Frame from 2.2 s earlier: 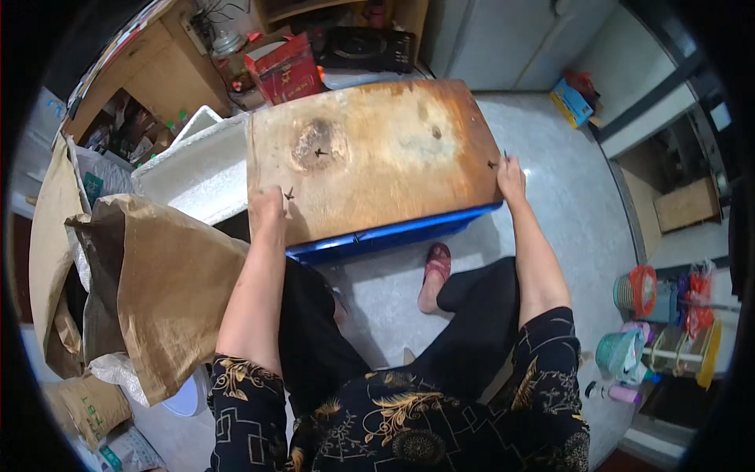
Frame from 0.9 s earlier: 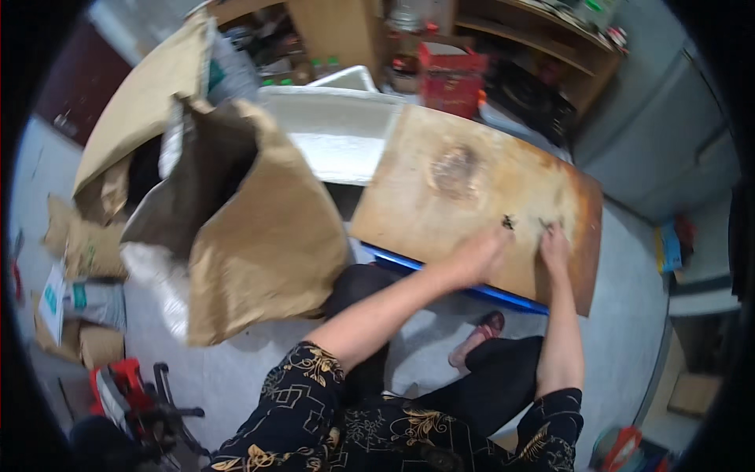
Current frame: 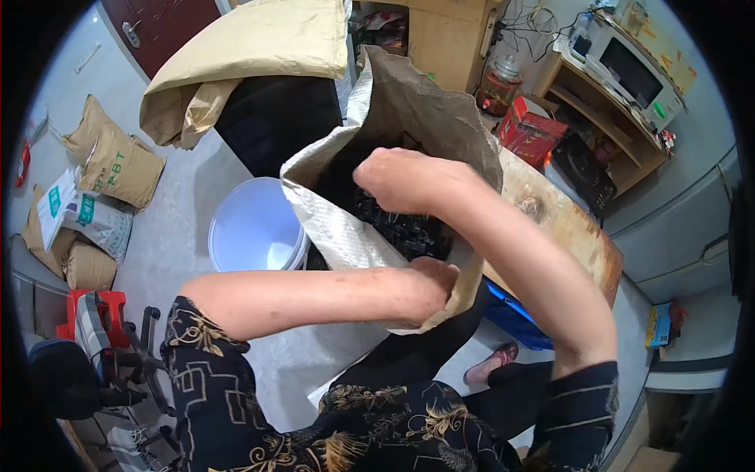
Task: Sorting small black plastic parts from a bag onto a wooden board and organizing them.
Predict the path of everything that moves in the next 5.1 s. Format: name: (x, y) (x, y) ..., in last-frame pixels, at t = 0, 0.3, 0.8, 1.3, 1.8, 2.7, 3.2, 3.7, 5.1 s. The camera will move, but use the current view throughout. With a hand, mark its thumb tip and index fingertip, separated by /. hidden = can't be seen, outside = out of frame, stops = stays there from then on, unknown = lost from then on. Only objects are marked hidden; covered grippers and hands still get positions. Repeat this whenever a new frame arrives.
brown paper sack with woven lining: (395, 195) (383, 204) (361, 217) (368, 221) (368, 221) (369, 223) (372, 224) (373, 230) (369, 200)
bunch of black plastic parts: hidden hidden hidden hidden hidden hidden hidden (382, 209) (432, 164)
left hand: (440, 313)/(443, 301) (396, 303)/(397, 288) (362, 178)/(345, 156) (359, 166)/(346, 143) (372, 171)/(359, 148) (354, 183)/(344, 161) (377, 192)/(359, 152) (383, 212)/(362, 157) (385, 207)/(365, 133)
right hand: (388, 191)/(386, 191) (425, 194)/(441, 184) (386, 188)/(390, 151) (383, 178)/(379, 153) (384, 184)/(379, 160) (406, 192)/(406, 168) (397, 182)/(396, 158) (392, 204)/(404, 165) (424, 215)/(470, 145)

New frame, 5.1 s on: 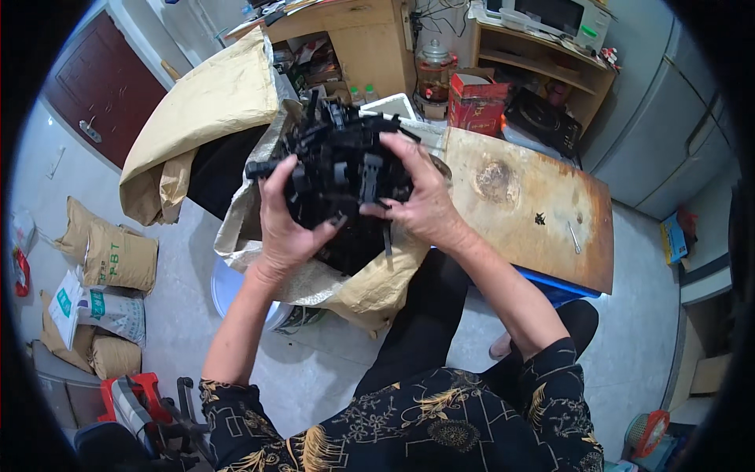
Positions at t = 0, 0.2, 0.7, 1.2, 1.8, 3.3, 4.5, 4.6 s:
bunch of black plastic parts: (342, 165) (356, 130) (555, 104) (537, 193) (523, 200) (498, 198) stops
black plastic part with thin stems: hidden hidden hidden hidden (481, 312) (454, 340) hidden hidden
left hand: (336, 216)/(292, 160) (347, 180)/(310, 107) (527, 123)/(520, 48) (523, 204)/(511, 163) (500, 199)/(486, 171) (527, 175)/(525, 174) (425, 218)/(419, 207) (362, 170)/(354, 165)
right hand: (367, 211)/(383, 136) (375, 174)/(400, 98) (552, 124)/(564, 89) (537, 200)/(542, 179) (536, 206)/(551, 185) (458, 340)/(461, 334) (546, 178)/(553, 165) (511, 143)/(508, 135)

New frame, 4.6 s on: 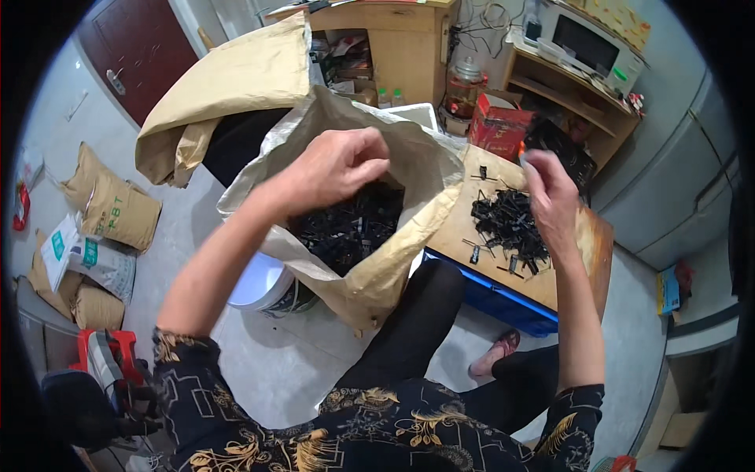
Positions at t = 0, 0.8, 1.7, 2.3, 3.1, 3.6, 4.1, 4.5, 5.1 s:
brown paper sack with woven lining: (344, 215) (349, 236) (355, 240) (358, 239) (359, 201) stops
bunch of black plastic parts: hidden hidden (371, 248) (369, 235) (354, 199) (360, 130) (496, 97) (557, 186) (558, 238)
left hand: (385, 165)/(377, 159) (282, 252)/(303, 241) (358, 224)/(356, 217) (365, 229)/(349, 210) (350, 193)/(326, 161) (361, 109)/(350, 96) (540, 87)/(500, 67) (583, 179)/(560, 154) (569, 234)/(562, 207)
right hand: (529, 166)/(527, 158) (379, 253)/(365, 203) (374, 216)/(373, 185) (374, 211)/(373, 187) (348, 168)/(357, 145) (373, 88)/(368, 87) (540, 71)/(521, 81) (577, 164)/(572, 155) (576, 218)/(580, 206)

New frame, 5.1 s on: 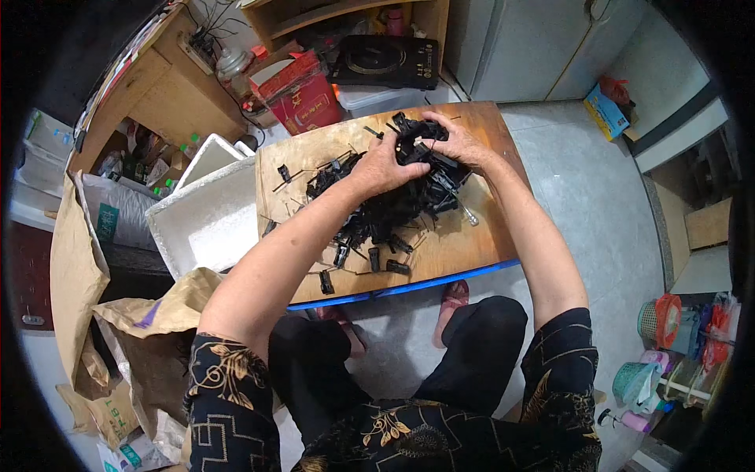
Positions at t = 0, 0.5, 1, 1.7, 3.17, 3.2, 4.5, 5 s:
bunch of black plastic parts: (419, 177) (431, 177) (436, 182) (429, 179) stops
slim metal tool: (467, 214) hidden hidden hidden (454, 228) (458, 230) (430, 275) (419, 247)
left hand: (425, 170)/(399, 137) (410, 173)/(401, 143) (397, 175)/(394, 158) (424, 269)/(420, 264) (448, 313)/(443, 308) (450, 316)/(445, 310) (427, 347)/(431, 340) (429, 346)/(431, 337)
right hand: (422, 143)/(425, 116) (458, 148)/(468, 128) (479, 152)/(486, 132) (480, 221)/(482, 210) (464, 226)/(463, 219) (462, 232)/(460, 222) (441, 271)/(446, 268) (434, 236)/(436, 236)

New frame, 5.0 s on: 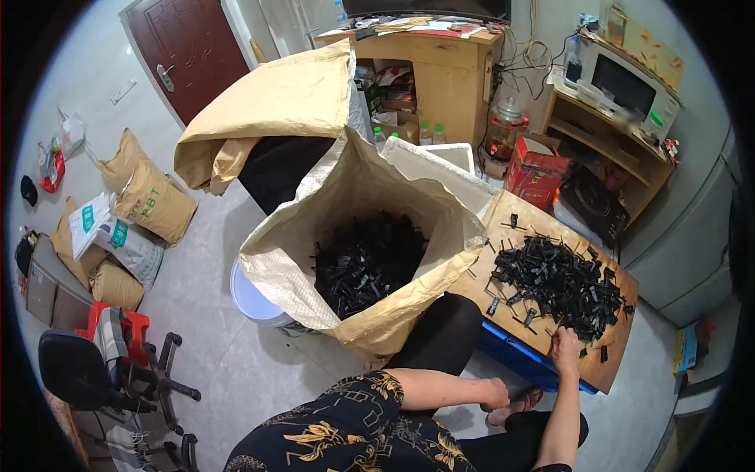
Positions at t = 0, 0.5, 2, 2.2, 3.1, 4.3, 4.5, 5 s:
black plastic part with thin stems: (513, 221) (513, 221) (513, 221) (513, 221) (513, 221) (535, 219) (574, 240) (588, 287)
black plastic part with thin stems: (604, 353) (604, 353) (604, 353) (604, 353) (604, 353) (600, 352) (600, 325) (607, 344)
left hand: (488, 408)/(492, 404) (497, 359)/(499, 352) (490, 236)/(483, 231) (470, 248)/(459, 235) (486, 239)/(484, 232) (540, 210)/(532, 213) (569, 234)/(565, 239) (580, 280)/(574, 283)
right hand: (558, 336)/(559, 337) (558, 342)/(559, 340) (527, 338)/(525, 334) (527, 335)/(528, 327) (492, 319)/(493, 314) (608, 351)/(612, 344) (593, 335)/(599, 324) (554, 335)/(555, 334)

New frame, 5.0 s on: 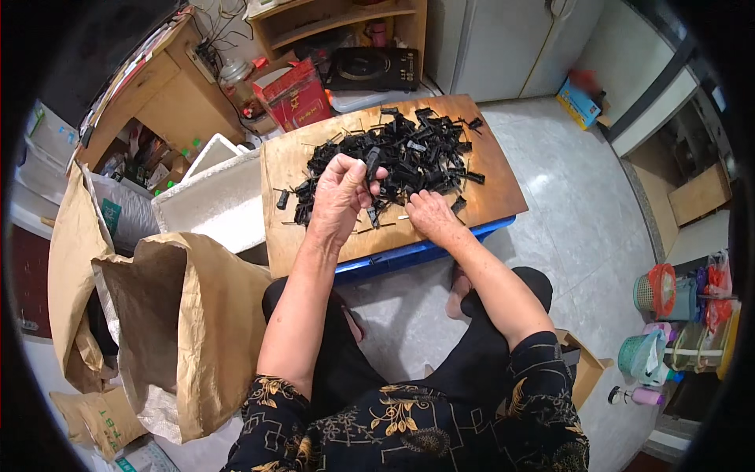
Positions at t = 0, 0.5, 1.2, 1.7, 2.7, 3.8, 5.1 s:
slim metal tool: (406, 216) (413, 170) (406, 175) (404, 175) (421, 166) (397, 191) (450, 203)
black plastic part with thin stems: (372, 163) (388, 167) (405, 169) (404, 169) (399, 182) (385, 189) (371, 204)
left hand: (361, 162)/(359, 170) (383, 173)/(380, 160) (404, 180)/(405, 164) (402, 185)/(403, 165) (392, 187)/(395, 163) (400, 197)/(392, 183) (368, 177)/(374, 191)
right hand: (415, 214)/(415, 213) (421, 181)/(409, 178) (413, 181)/(404, 171) (409, 183)/(401, 169) (415, 176)/(411, 178) (404, 194)/(400, 201) (458, 211)/(465, 208)

